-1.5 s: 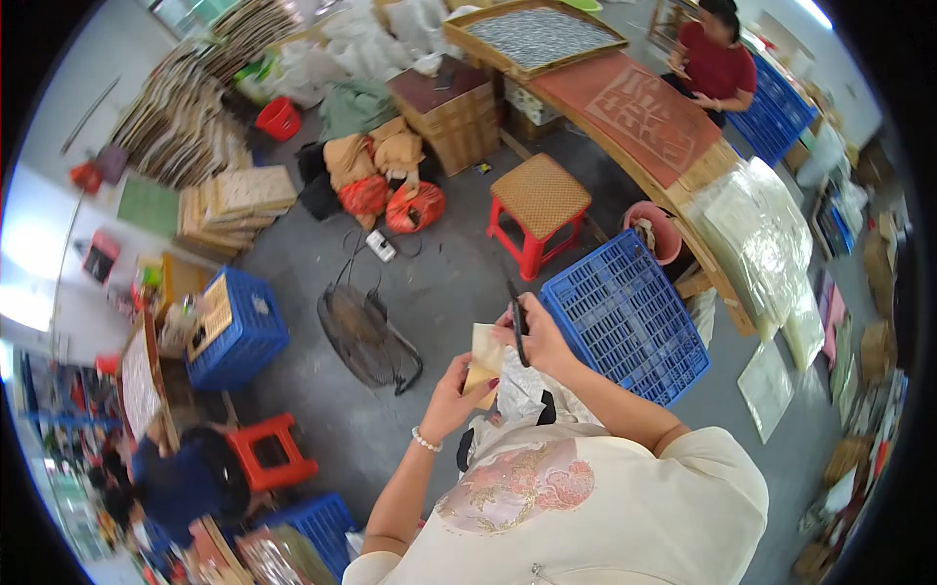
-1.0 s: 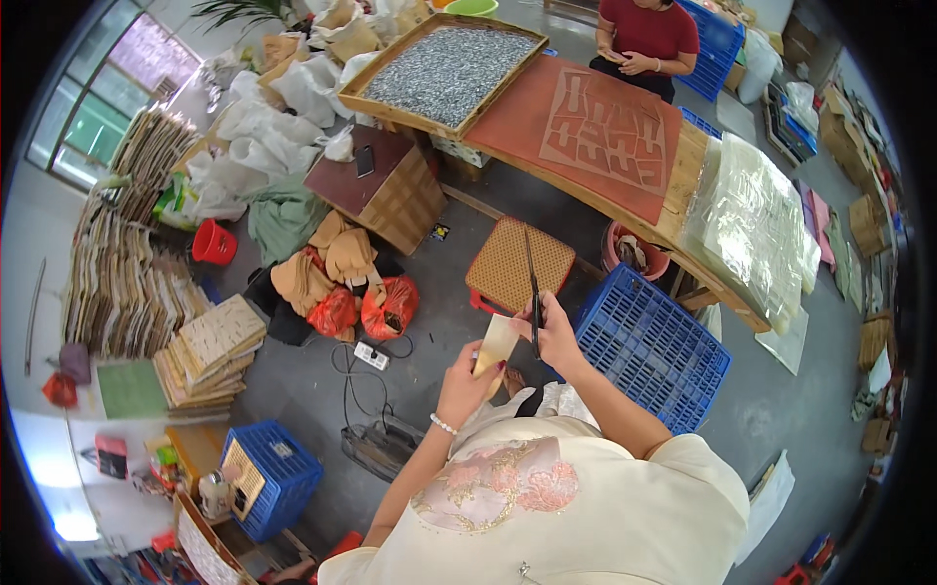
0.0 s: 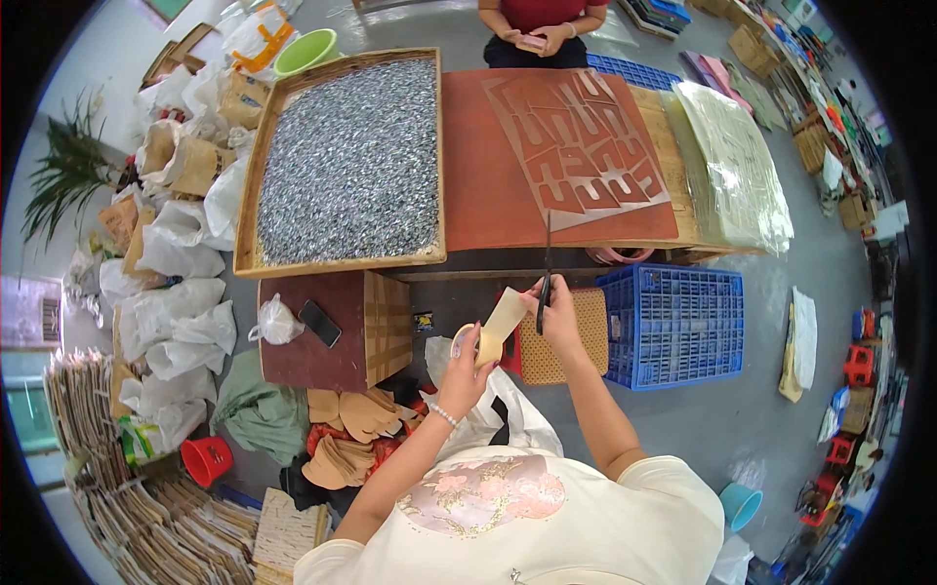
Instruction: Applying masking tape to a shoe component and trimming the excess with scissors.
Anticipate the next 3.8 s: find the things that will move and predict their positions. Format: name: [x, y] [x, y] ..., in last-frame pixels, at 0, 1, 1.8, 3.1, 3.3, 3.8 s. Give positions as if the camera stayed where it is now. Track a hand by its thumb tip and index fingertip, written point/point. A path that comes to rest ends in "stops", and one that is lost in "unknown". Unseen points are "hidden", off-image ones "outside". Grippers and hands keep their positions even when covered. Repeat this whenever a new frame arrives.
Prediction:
roll of beige masking tape: [477, 347] [467, 169] [473, 163] stops
black scissors: [546, 278] [590, 177] [595, 186] stops
left hand: [494, 364]/[475, 322] [478, 189]/[484, 157] [400, 374]/[390, 386] [534, 327]/[541, 335] [545, 340]/[545, 342] [529, 311]/[521, 303]
right hand: [521, 295]/[536, 288] [585, 191]/[600, 184] [580, 225]/[587, 225] [488, 326]/[481, 341] [506, 324]/[500, 331] [526, 318]/[527, 317]

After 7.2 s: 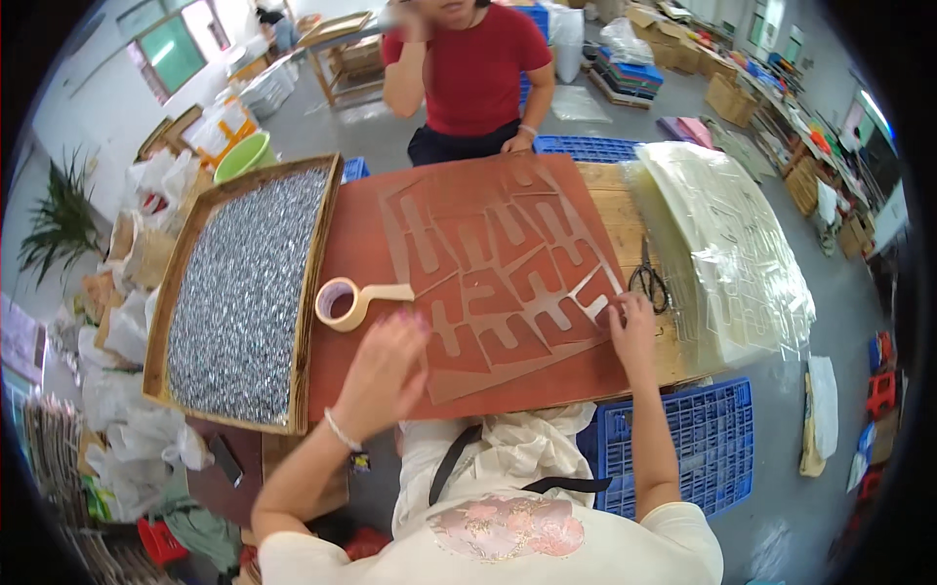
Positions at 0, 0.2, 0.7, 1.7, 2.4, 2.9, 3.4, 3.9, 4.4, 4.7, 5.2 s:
roll of beige masking tape: [341, 304] [338, 304] [336, 305] [427, 367] [446, 418] [463, 462] [486, 455] [489, 427] [351, 378] stops
left hand: [416, 376]/[419, 335] [352, 335]/[333, 292] [353, 315]/[345, 313] [420, 390]/[413, 377] [451, 441]/[444, 413] [457, 501]/[453, 480] [492, 466]/[480, 451] [477, 460]/[473, 437] [341, 404]/[341, 396] [329, 402]/[338, 388] [535, 363]/[535, 337]
right hand: [608, 310]/[614, 301] [511, 304]/[515, 285] [420, 353]/[426, 317] [533, 341]/[540, 314] [518, 349]/[518, 350] [603, 391]/[608, 393] [698, 434]/[719, 434] [728, 423]/[736, 419] [522, 405]/[527, 402] [526, 413]/[530, 409] [573, 379]/[576, 377]

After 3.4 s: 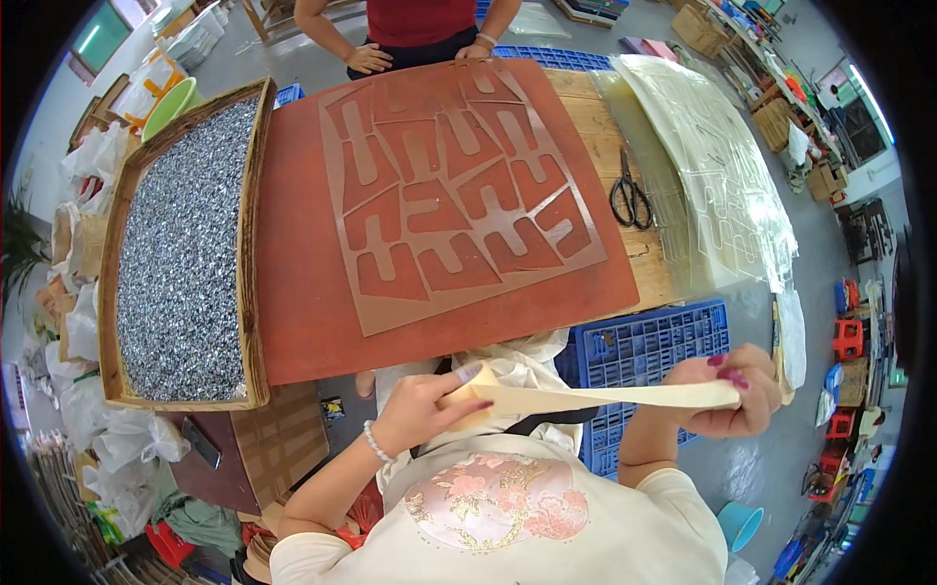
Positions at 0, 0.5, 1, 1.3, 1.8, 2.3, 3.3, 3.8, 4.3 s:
roll of beige masking tape: [471, 396] [473, 364] [309, 327] stops
clear plastic stencil sheet with cutouts: [449, 186] [449, 186] [449, 186] [449, 186] [449, 186] [457, 194] [457, 162] [456, 166] [421, 157]
left hand: [480, 410]/[464, 393] [462, 404]/[455, 379] [302, 360]/[301, 351] [289, 360]/[296, 342] [516, 287]/[514, 257] [529, 282]/[523, 265] [487, 182]/[498, 186] [486, 184]/[499, 189] [415, 170]/[434, 163]
right hand: [728, 381]/[745, 379] [757, 370]/[758, 362] [506, 337]/[510, 333] [509, 343]/[512, 338] [558, 303]/[560, 300] [558, 300]/[560, 296] [522, 200]/[516, 201] [538, 190]/[526, 196] [482, 238]/[469, 215]

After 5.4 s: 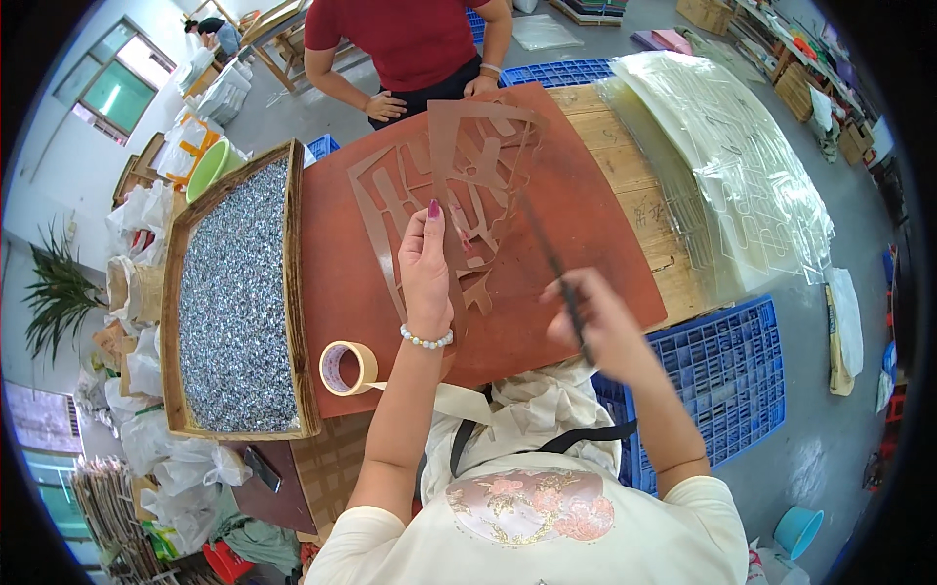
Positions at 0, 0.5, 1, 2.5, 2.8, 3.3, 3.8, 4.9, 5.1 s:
black scissors: [565, 292] [516, 309] [520, 318] [517, 295] [524, 292] [519, 296] [509, 305] stops
clear plastic stencil sheet with cutouts: [444, 197] [451, 197] [453, 197] [463, 198] [466, 202] [462, 201] [467, 196] stops
left hand: [435, 210]/[448, 211] [463, 214]/[469, 216] [459, 216]/[461, 228] [470, 221]/[482, 248] [478, 226]/[491, 252] [466, 238]/[487, 254] [455, 256]/[478, 268] stops
right hand: [542, 326]/[556, 295] [496, 342]/[524, 342] [498, 358]/[526, 352] [487, 336]/[509, 317] [508, 332]/[510, 314] [486, 364]/[526, 322] [467, 386]/[526, 329] stops

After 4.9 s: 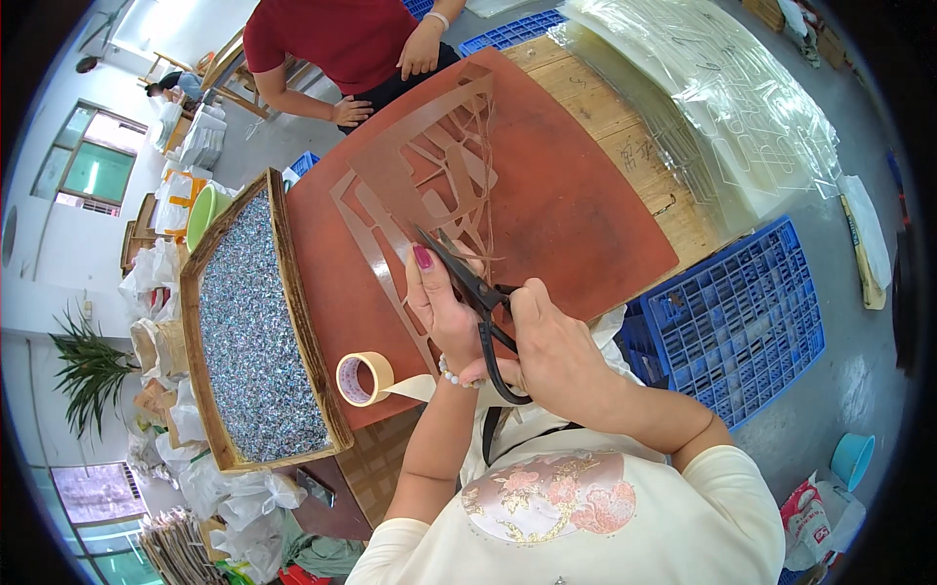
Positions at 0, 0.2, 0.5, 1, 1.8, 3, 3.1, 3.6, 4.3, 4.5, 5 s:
black scissors: [482, 295] [482, 296] [485, 298] [519, 298] [504, 294] [480, 294] [480, 293] [483, 298] [487, 287] [485, 288] [480, 295]
left hand: [418, 251]/[447, 256] [416, 253]/[451, 257] [417, 251]/[452, 257] [413, 250]/[447, 265] [391, 253]/[417, 263] [416, 257]/[439, 252] [418, 253]/[441, 248] [422, 254]/[449, 256] [414, 225]/[434, 237] [419, 219]/[438, 233] unknown
right hand: [467, 378]/[520, 316] [468, 379]/[521, 317] [472, 376]/[526, 320] [513, 366]/[555, 314] [498, 361]/[530, 298] [467, 368]/[507, 310] [467, 366]/[510, 308] [477, 356]/[511, 313] [471, 348]/[513, 306] [463, 353]/[513, 311] [457, 365]/[510, 314]

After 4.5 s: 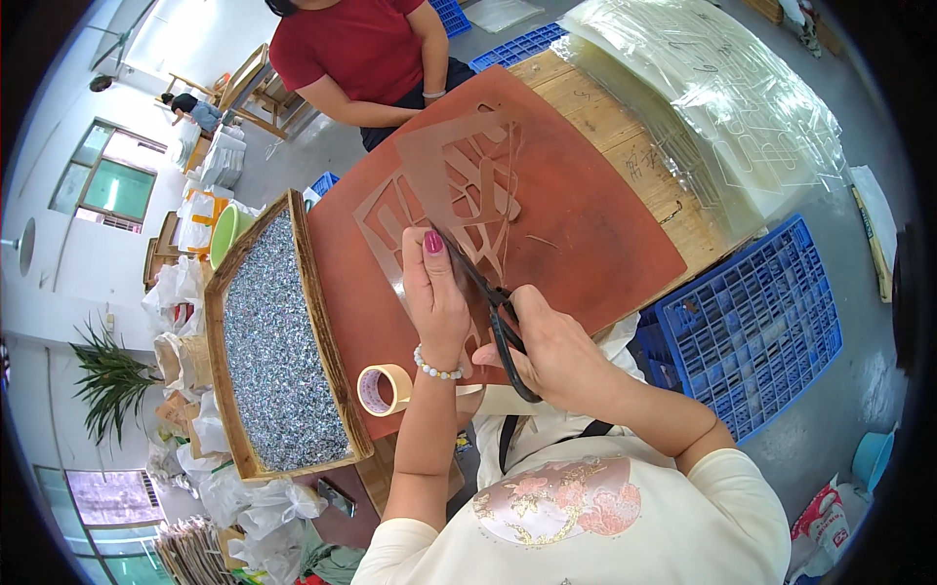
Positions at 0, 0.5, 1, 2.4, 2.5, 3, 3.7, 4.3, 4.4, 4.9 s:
black scissors: [492, 300] [487, 307] [490, 310] [499, 312] [499, 312] [500, 314] [687, 231] [640, 181] stops
clear plastic stencil sheet with cutouts: [447, 200] [446, 198] [446, 195] [444, 197] [445, 198] [447, 198] [472, 234] [491, 267] [490, 267] [492, 259]
right hand: [473, 362]/[521, 322] [468, 373]/[519, 324] [475, 370]/[525, 330] [481, 375]/[531, 326] [481, 376]/[531, 327] [480, 376]/[533, 332] [680, 246]/[703, 248] [588, 216]/[585, 199] [557, 239]/[558, 225] [548, 229]/[555, 221]

